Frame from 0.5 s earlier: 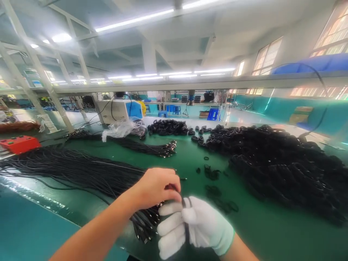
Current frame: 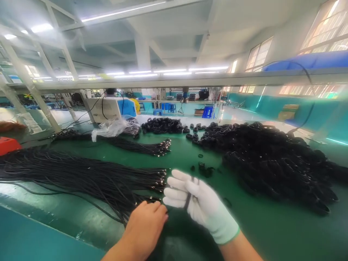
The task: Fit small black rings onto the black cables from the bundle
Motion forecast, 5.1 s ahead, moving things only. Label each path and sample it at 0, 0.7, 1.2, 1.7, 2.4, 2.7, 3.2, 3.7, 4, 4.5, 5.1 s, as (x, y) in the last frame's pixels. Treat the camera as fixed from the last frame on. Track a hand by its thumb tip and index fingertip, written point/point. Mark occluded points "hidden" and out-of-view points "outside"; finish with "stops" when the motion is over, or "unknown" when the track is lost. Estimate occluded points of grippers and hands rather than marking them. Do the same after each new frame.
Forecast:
black cable with metal plugs: (188, 199) (185, 207) (173, 225) (183, 201) (181, 199) (168, 223) (168, 234) (168, 226) (167, 217) (171, 234) (161, 253)
left hand: (162, 211)/(163, 220) (160, 194)/(160, 202) (168, 212)/(164, 209) (161, 190)/(162, 197) (172, 208)/(168, 215) (167, 208)/(162, 203) (163, 208)/(156, 212) (164, 203)/(164, 204) (161, 217)/(165, 209) (165, 234)/(167, 225) (152, 235)/(163, 231)
right hand: (188, 183)/(187, 187) (185, 193)/(174, 193) (169, 213)/(160, 209) (183, 185)/(175, 177) (172, 191)/(168, 182) (164, 208)/(158, 210) (163, 220)/(153, 224) (164, 217)/(154, 229) (161, 231)/(153, 251) outside outside

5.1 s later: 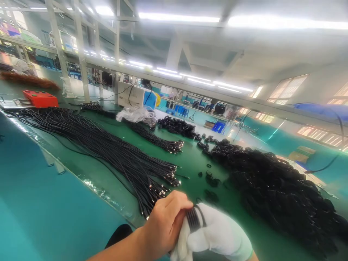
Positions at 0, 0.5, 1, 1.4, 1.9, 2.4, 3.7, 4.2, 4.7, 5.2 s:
black cable with metal plugs: (195, 220) (197, 226) (198, 209) (198, 196) (195, 197) (192, 200) (216, 188) (210, 187) (193, 194) (206, 195)
small black ring: hidden hidden hidden hidden hidden hidden (197, 183) (192, 197) (192, 198) (193, 204)
left hand: (183, 207)/(195, 206) (190, 207)/(202, 209) (189, 193)/(203, 199) (192, 184)/(198, 187) (190, 188)/(190, 185) (188, 191)/(189, 189) (197, 179)/(193, 185) (190, 205)/(193, 199) (193, 209)/(198, 187) (187, 200)/(189, 206)
right hand: (192, 247)/(188, 258) (200, 218)/(184, 229) (196, 231)/(183, 186) (198, 200)/(185, 188) (193, 198)/(184, 193) (189, 196)/(182, 198) (220, 196)/(203, 186) (203, 192)/(200, 178) (186, 203)/(194, 179) (200, 206)/(196, 188)

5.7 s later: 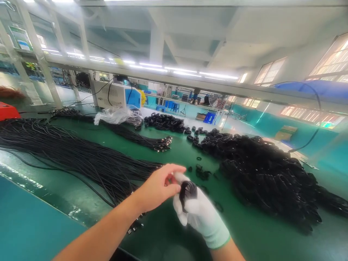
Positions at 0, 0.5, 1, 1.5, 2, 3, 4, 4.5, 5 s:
black cable with metal plugs: (188, 194) (178, 193) (177, 187) (174, 192) (173, 194) (174, 195) (173, 193) (173, 190) (178, 192)
left hand: (180, 188)/(187, 173) (180, 186)/(176, 185) (176, 183)/(174, 178) (176, 194)/(171, 196) (167, 187)/(170, 187) (167, 182)/(176, 181) (168, 180)/(173, 181) (166, 182)/(172, 184) (170, 182)/(177, 174)
right hand: (186, 203)/(176, 176) (187, 177)/(171, 182) (172, 197)/(169, 184) (171, 203)/(168, 189) (172, 199)/(166, 187) (180, 184)/(166, 185) (177, 187)/(166, 183) (169, 205)/(168, 183) (182, 186)/(166, 188)

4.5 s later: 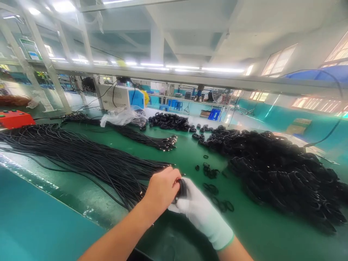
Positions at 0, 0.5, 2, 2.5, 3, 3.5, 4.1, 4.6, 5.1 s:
black cable with metal plugs: (181, 189) (186, 192) (261, 159) hidden hidden hidden hidden hidden hidden
black cable with metal plugs: hidden hidden hidden (121, 191) (127, 178) (184, 218) (203, 175) (191, 212) (205, 207)
left hand: (173, 181)/(179, 183) (178, 181)/(184, 173) unknown
right hand: (178, 204)/(176, 183) (190, 186)/(173, 188) (258, 161)/(266, 154) (178, 191)/(182, 176) (179, 184)/(179, 177) (177, 205)/(162, 222) (225, 178)/(214, 188) (198, 192)/(177, 195) (211, 186)/(203, 189)

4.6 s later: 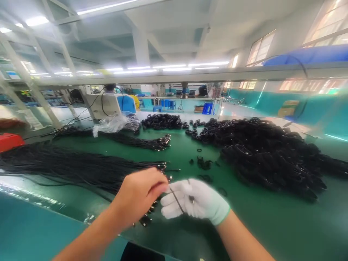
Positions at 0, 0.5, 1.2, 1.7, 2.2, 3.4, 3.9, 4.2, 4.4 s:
black cable with metal plugs: (178, 202) (189, 195) (181, 201) (176, 212) (185, 193) (185, 189) (177, 188) (166, 213) (169, 214)
right hand: (183, 183)/(167, 189) (192, 175)/(188, 180) (184, 191)/(167, 189) (172, 201)/(159, 201) unknown

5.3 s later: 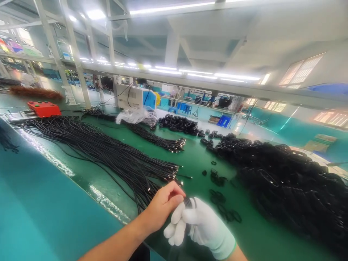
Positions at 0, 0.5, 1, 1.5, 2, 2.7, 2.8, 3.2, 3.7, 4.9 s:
black cable with metal plugs: (189, 210) (188, 215) (190, 230) (192, 243) (193, 224) (196, 204) (194, 206) (193, 202) (192, 202) (250, 188)
left hand: (183, 196)/(183, 198) (179, 208)/(182, 207) (179, 218)/(188, 221) (186, 221)/(201, 225) (184, 202)/(198, 208) (186, 191)/(189, 194) (186, 194)/(189, 193) (184, 203)/(186, 198) (182, 214)/(184, 217) (208, 185)/(210, 187)
right hand: (186, 212)/(175, 221) (183, 233)/(172, 246) (184, 260)/outside (194, 239)/(178, 251) (178, 244)/(173, 201) (191, 201)/(182, 197) (189, 203)/(181, 199) (188, 196)/(181, 197) (188, 197)/(182, 194) (245, 177)/(239, 174)

